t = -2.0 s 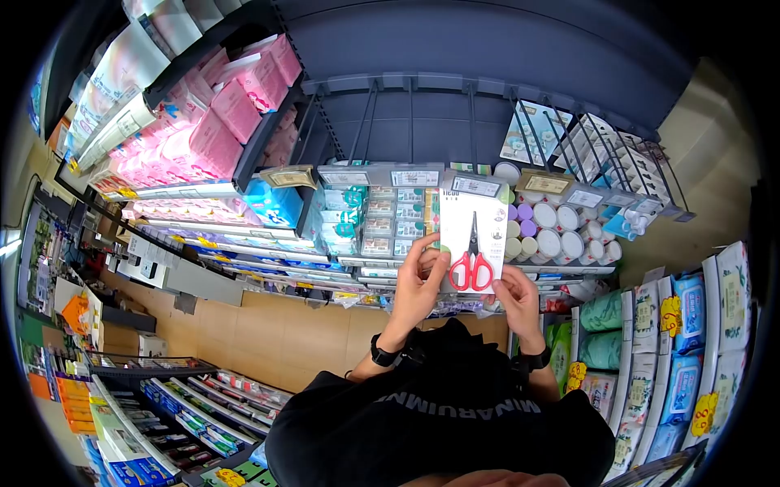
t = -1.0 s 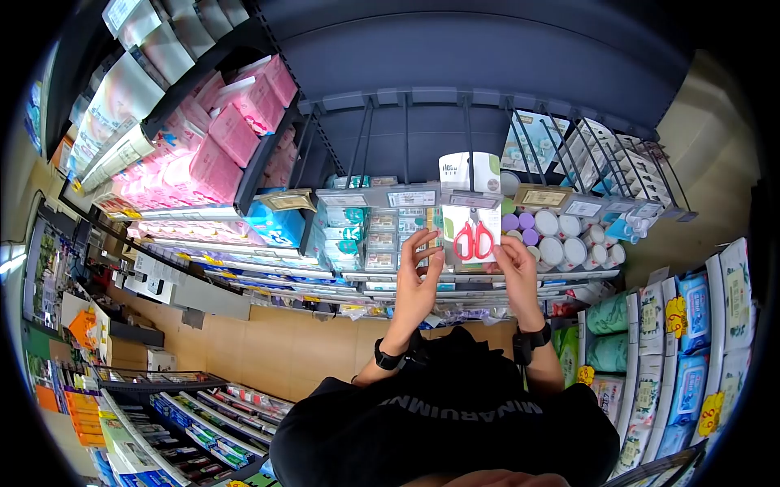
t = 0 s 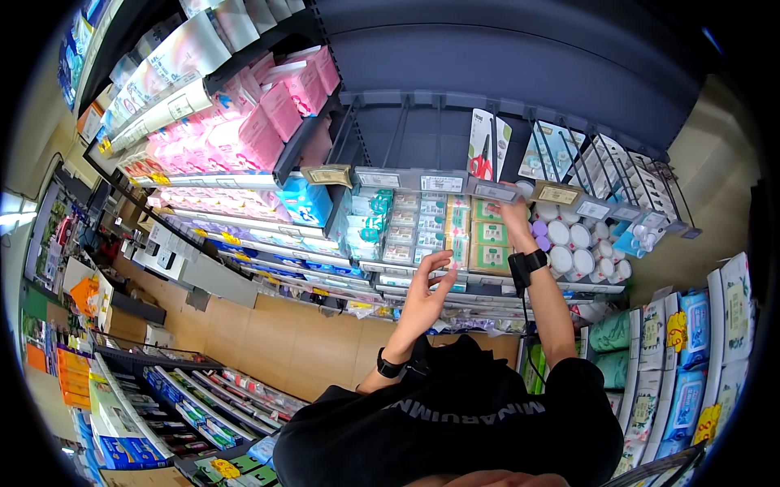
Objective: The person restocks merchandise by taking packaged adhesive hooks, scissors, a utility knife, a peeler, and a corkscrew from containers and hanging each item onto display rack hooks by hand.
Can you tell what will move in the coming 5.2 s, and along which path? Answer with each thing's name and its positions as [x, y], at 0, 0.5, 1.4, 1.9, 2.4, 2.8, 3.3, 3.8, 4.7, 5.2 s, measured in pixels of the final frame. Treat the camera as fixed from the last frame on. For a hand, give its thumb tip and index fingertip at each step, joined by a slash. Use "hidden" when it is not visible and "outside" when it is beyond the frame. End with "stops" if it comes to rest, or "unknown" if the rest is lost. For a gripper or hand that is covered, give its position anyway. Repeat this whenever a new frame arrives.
left hand: [455, 273]/[451, 255] [464, 310]/[463, 291] outside/[499, 481] outside outside outside outside unknown
right hand: [497, 194]/[498, 185] [518, 280]/[514, 267] outside/[539, 486] outside outside outside unknown

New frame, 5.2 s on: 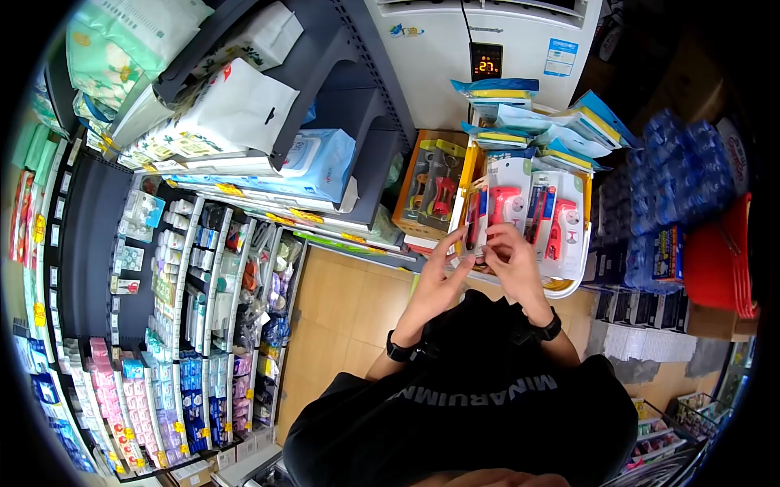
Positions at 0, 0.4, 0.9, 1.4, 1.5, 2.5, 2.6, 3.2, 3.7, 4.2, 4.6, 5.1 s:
packaged red utility knife: [477, 220] [461, 223] [377, 264] [290, 355] [285, 367] [272, 401] [272, 399] [270, 395] [270, 397] [273, 395] stops
left hand: [473, 259]/[465, 230] [444, 253]/[441, 231] [354, 307]/[350, 293] [278, 404]/[271, 394] [275, 414]/[267, 405] [266, 437]/[254, 424] [267, 436]/[255, 422] [258, 434]/[252, 425] [259, 436]/[253, 427] [261, 435]/[255, 426] [267, 434]/[261, 419] [267, 433]/[261, 421]
right hand: [486, 250]/[489, 234] [487, 268]/[490, 242] [402, 313]/[394, 291] [307, 395]/[294, 383] [301, 406]/[288, 395] [274, 446]/[262, 428] [274, 443]/[263, 426] [271, 427]/[256, 415] unknown

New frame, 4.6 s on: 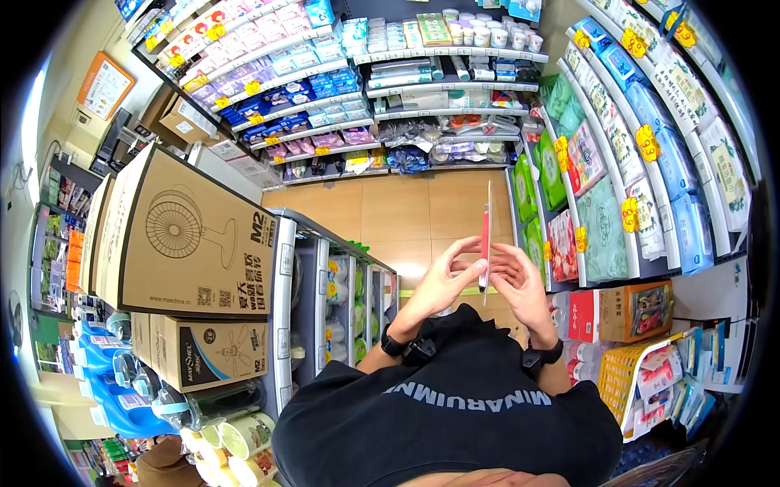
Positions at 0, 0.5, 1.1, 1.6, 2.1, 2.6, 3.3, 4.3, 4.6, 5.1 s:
packaged red utility knife: [486, 241] [481, 238] [486, 219] [489, 124] [506, 65] [481, 46] outside outside stops
left hand: [483, 264]/[480, 240] [480, 262]/[473, 240] [471, 238]/[471, 227] [478, 145]/[475, 137] [497, 83]/[493, 79] [476, 63]/[472, 59] [447, 12]/[444, 9] outside outside [428, 1]/[426, 1]
right hand: [491, 276]/[494, 247] [494, 272]/[487, 254] [497, 256]/[492, 244] [504, 168]/[498, 161] [521, 100]/[515, 96] [499, 72]/[492, 71] [464, 18]/[459, 17] [453, 6]/[450, 5] [450, 3]/[448, 2] [447, 1]/[444, 2]

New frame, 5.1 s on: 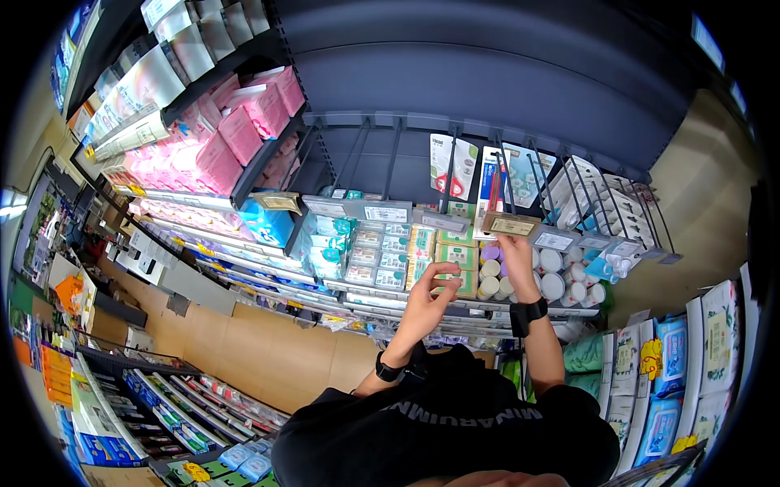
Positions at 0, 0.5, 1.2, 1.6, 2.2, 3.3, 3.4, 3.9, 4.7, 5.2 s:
packaged red utility knife: [491, 191] [483, 172] stops
left hand: [457, 283]/[456, 269] [453, 300]/[454, 286] [472, 400]/[475, 386] [457, 470]/[461, 457] outside outside outside unknown
right hand: [497, 232]/[491, 229] [490, 237]/[489, 230] [508, 411]/[507, 392] outside/[506, 465] outside outside outside unknown

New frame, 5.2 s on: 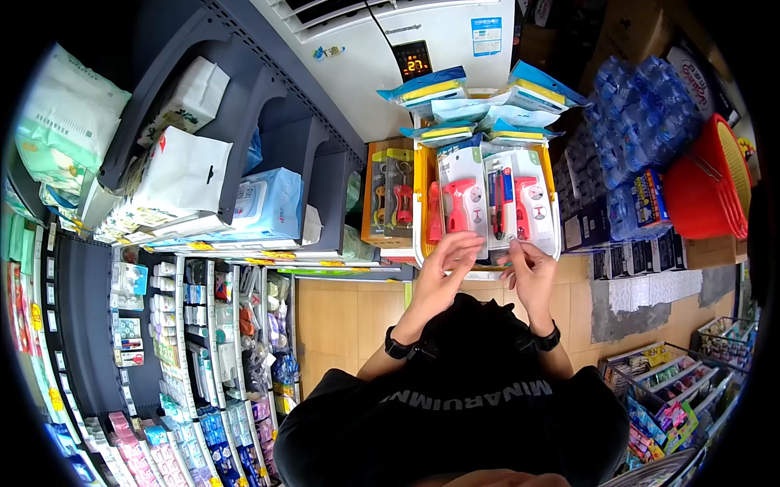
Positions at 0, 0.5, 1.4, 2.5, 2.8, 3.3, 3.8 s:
packaged red utility knife: [502, 202] [510, 203] [286, 335] [242, 423] [234, 403] [236, 381] [237, 379]
left hand: [475, 256]/[474, 236] [470, 256]/[475, 239] [285, 368]/[285, 361] [249, 447]/[248, 440] [238, 423]/[238, 418] [238, 397]/[235, 390] [238, 385]/[236, 383]
right hand: [514, 243]/[505, 249] [526, 257]/[516, 256] [322, 358]/[313, 351] [246, 433]/[234, 424] [238, 409]/[228, 404] [241, 385]/[235, 384] [241, 384]/[236, 379]

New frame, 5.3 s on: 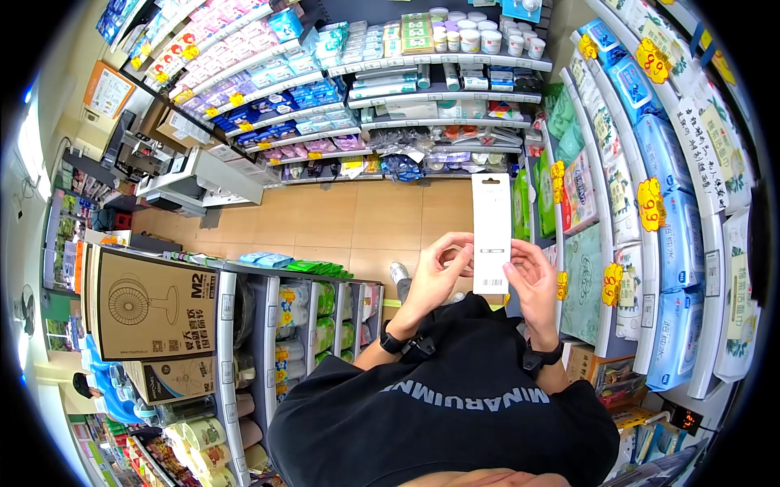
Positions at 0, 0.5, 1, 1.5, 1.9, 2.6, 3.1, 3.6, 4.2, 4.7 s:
packaged red utility knife: [491, 234] [486, 241] [487, 248] [484, 242] [467, 197] [427, 52] [416, 19] [417, 4] outside outside
left hand: [470, 249]/[477, 239] [475, 261]/[477, 242] [484, 265]/[483, 247] [470, 258]/[468, 244] [455, 211]/[453, 198] [414, 61]/[414, 54] [403, 32]/[404, 26] [404, 16]/[405, 11] [404, 7]/[404, 2] [404, 4]/outside
right hand: [505, 266]/[510, 242] [495, 272]/[502, 244] [501, 272]/[494, 258] [500, 268]/[495, 253] [489, 233]/[486, 217] [442, 74]/[442, 66] [425, 34]/[427, 29] [425, 20]/[428, 15] [424, 9]/[425, 4] [424, 6]/[425, 2]

